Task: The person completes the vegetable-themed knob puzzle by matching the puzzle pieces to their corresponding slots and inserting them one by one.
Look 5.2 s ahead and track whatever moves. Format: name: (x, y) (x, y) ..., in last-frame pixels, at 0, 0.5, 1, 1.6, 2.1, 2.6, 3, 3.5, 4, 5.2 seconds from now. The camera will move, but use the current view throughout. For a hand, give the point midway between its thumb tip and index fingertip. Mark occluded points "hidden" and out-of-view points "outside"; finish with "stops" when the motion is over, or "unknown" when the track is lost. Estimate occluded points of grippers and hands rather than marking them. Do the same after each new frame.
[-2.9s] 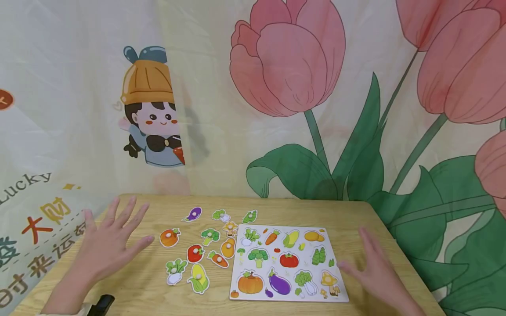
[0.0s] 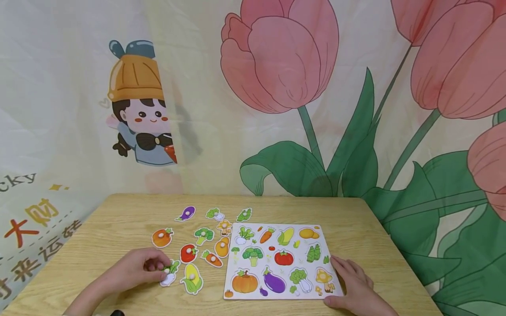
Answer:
white radish puzzle piece: (169, 273) (170, 273) (167, 265) (201, 246) (227, 237) (241, 236) stops
left hand: (159, 268) (160, 268) (158, 260) (191, 243) (215, 234) (229, 230) (233, 230) stops

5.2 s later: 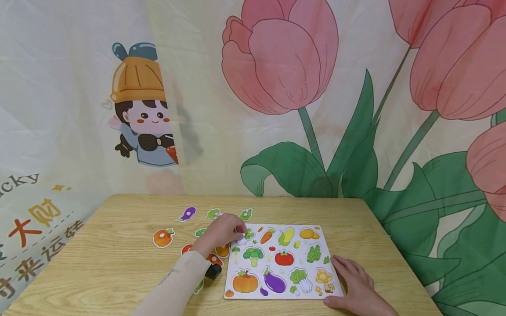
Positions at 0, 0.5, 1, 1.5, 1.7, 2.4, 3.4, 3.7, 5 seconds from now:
orange carrot puzzle piece: (215, 260) (215, 260) (215, 260) (215, 260) (215, 260) (215, 260) (233, 246) (245, 241) (264, 237)
left hand: (233, 233) (231, 231) (218, 231) (206, 247) (203, 254) (203, 258) (223, 242) (234, 237) (250, 234)

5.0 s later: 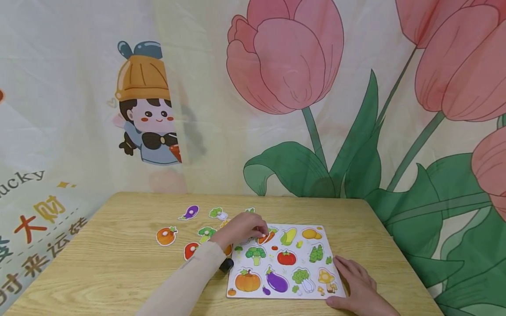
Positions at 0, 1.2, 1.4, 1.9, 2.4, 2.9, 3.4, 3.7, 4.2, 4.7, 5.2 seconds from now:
left hand: (253, 234) (257, 233) (258, 233) (257, 233) (257, 232) (241, 221) (218, 226) (205, 235) (186, 260) (187, 272) (185, 273)

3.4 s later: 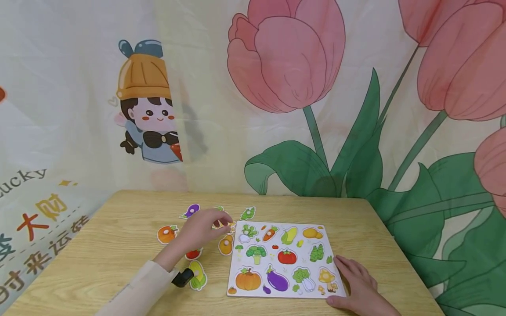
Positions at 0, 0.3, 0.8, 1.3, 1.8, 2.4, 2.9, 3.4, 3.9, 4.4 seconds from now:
yellow corn puzzle piece: (197, 276) (197, 276) (197, 276) (197, 276) (197, 275) (202, 266) (222, 250) (239, 238) (254, 233) (271, 233)
left hand: (219, 225) (206, 233) (187, 258) (187, 270) (186, 272) (192, 263) (212, 248) (229, 236) (244, 231) (260, 232)

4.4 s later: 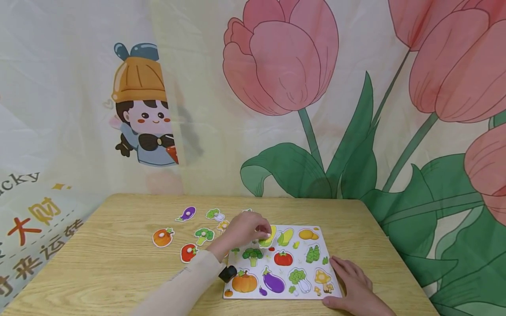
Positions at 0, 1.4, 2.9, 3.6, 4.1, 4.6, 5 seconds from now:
yellow corn puzzle piece: (267, 234) (283, 236) stops
left hand: (256, 234) (269, 233) (273, 234) (268, 227) (243, 216) (225, 223) (212, 236)

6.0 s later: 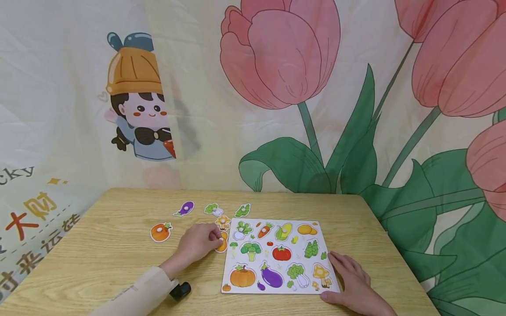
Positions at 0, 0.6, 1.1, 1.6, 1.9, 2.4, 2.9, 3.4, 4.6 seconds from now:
orange-brown potato puzzle piece: (221, 241) (219, 239) (235, 230) (254, 228) (269, 230) (286, 232) (295, 232) (303, 230) (305, 229)
left hand: (209, 239) (210, 235) (224, 226) (243, 224) (257, 227) (274, 229) (282, 228) (290, 227) (292, 226)

